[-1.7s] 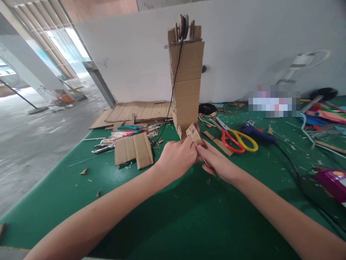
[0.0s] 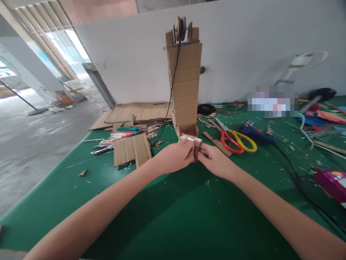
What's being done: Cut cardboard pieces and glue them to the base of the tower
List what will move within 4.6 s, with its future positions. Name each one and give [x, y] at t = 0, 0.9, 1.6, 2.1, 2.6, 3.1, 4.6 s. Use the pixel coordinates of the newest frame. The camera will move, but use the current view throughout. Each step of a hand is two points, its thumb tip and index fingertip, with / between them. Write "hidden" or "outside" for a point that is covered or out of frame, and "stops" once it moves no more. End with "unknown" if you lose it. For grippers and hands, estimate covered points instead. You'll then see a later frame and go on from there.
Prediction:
square cardboard piece: [195, 144] [195, 149] [194, 149] [195, 150] [193, 151] [193, 152] [194, 145]
left hand: [192, 153]/[190, 153] [191, 154]/[186, 159] [190, 155]/[185, 160] [190, 155]/[188, 160] [189, 153]/[185, 159] [194, 157]/[182, 156] [197, 157]/[179, 154]
right hand: [196, 153]/[190, 152] [196, 156]/[197, 163] [194, 157]/[195, 164] [193, 160]/[193, 164] [194, 158]/[195, 165] [193, 160]/[195, 167] [197, 150]/[204, 160]

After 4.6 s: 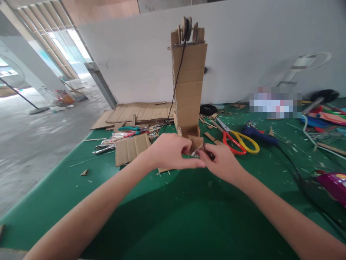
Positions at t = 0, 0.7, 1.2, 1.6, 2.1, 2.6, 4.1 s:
square cardboard piece: [197, 146] [197, 153] [197, 153] [197, 151] [197, 161] [198, 159] [199, 158]
left hand: [199, 158]/[181, 154] [197, 159]/[182, 168] [193, 154]/[181, 165] [193, 150]/[183, 155] [190, 156]/[181, 163] [191, 155]/[183, 160] [193, 152]/[188, 159]
right hand: [199, 151]/[207, 160] [197, 159]/[202, 167] [199, 155]/[200, 165] [198, 156]/[202, 162] [197, 156]/[202, 166] [198, 154]/[203, 162] [199, 152]/[206, 160]

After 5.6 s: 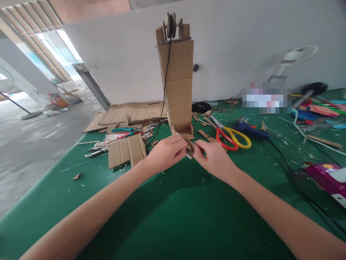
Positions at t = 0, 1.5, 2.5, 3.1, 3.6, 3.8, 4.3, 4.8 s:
square cardboard piece: [190, 147] [192, 142] [190, 142] [191, 138] [191, 141] [194, 141] [211, 129] [203, 133]
printed cardboard scrap: hidden [179, 134] [178, 134] [178, 133] [181, 138] [181, 139] [165, 130] [149, 128]
left hand: [185, 148]/[182, 154] [187, 150]/[184, 157] [187, 145]/[184, 154] [186, 141]/[175, 150] [188, 144]/[180, 154] [187, 141]/[174, 150] [166, 122]/[165, 131] [154, 127]/[150, 125]
right hand: [195, 148]/[198, 155] [193, 147]/[192, 150] [193, 148]/[190, 149] [196, 144]/[196, 148] [193, 148]/[190, 146] [196, 143]/[197, 149] [209, 131]/[207, 134] [204, 134]/[200, 134]

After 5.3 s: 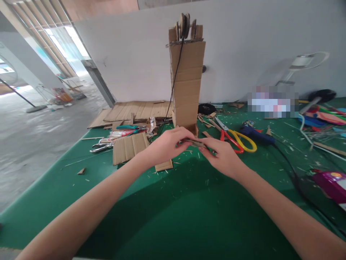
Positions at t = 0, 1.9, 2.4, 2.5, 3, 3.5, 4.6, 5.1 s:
square cardboard piece: [195, 142] [196, 161] [201, 160] [201, 164] [201, 164] [199, 165] [187, 143] [188, 141]
thin wooden skewer: hidden [222, 137] [221, 143] [223, 149] [208, 159] hidden [197, 147] [193, 145]
right hand: [202, 148]/[195, 144] [220, 136]/[215, 135] [224, 136]/[220, 135] [226, 136]/[222, 135] [210, 142]/[207, 143] [202, 146]/[202, 149] [203, 151]/[207, 152] [197, 146]/[195, 153]

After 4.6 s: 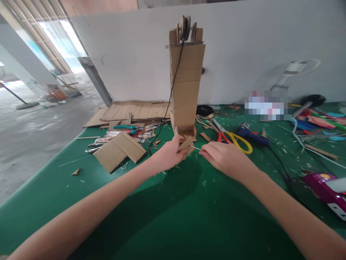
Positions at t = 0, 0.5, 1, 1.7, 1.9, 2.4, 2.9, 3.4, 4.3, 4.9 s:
square cardboard piece: [185, 144] [186, 142] [188, 144] [192, 144] [196, 148] [192, 156] [191, 158] [187, 158] [183, 152] [189, 157]
thin wooden skewer: [196, 148] [192, 146] [192, 148] [195, 148] [194, 146] [190, 149] [189, 154] [191, 156] [211, 148] hidden
left hand: [186, 150]/[185, 146] [183, 150]/[186, 147] [185, 153]/[188, 149] [187, 156]/[192, 146] [192, 157]/[195, 151] [197, 163]/[193, 127] [195, 167]/[202, 157] [188, 163]/[196, 155] [181, 148]/[186, 139] [188, 157]/[186, 144]
right hand: [202, 153]/[205, 154] [196, 147]/[194, 154] [198, 154]/[195, 158] [198, 149]/[200, 154] [196, 147]/[198, 155] [197, 152]/[196, 161] [196, 156]/[201, 167] [198, 162]/[198, 166] [210, 141]/[206, 145] [202, 133]/[206, 153]

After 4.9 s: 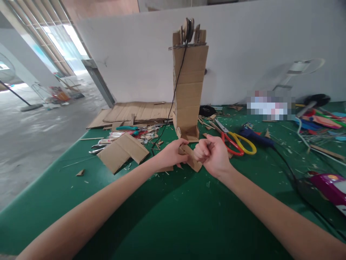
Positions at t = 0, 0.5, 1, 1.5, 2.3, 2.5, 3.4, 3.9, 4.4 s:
square cardboard piece: [192, 157] [191, 157] [191, 158] [187, 151] [185, 144] [185, 144] [194, 154] [192, 151] [189, 156]
thin wooden skewer: hidden hidden hidden [198, 154] [194, 144] [196, 143] [193, 144] [189, 145] [187, 152]
left hand: [190, 157]/[189, 144] [191, 158]/[188, 145] [191, 158]/[190, 147] [189, 153]/[184, 139] [187, 150]/[192, 139] [188, 150]/[194, 136] [191, 158]/[201, 143] [199, 158]/[186, 127] [194, 166]/[197, 150]
right hand: [205, 134]/[209, 153] [204, 140]/[208, 156] [202, 141]/[207, 156] [201, 144]/[195, 151] [200, 148]/[198, 154] [200, 146]/[200, 150] [198, 148]/[201, 152] [196, 149]/[195, 157] [196, 155]/[202, 163]

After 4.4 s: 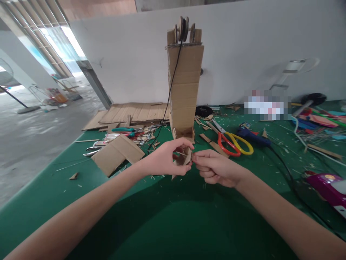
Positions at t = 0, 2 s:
square cardboard piece: [184, 157] [166, 117]
thin wooden skewer: [182, 154] [198, 150]
scissors with red and yellow handles: [228, 139] [215, 137]
left hand: [189, 168]/[193, 151] [166, 127]/[163, 126]
right hand: [191, 157]/[197, 165] [210, 148]/[216, 141]

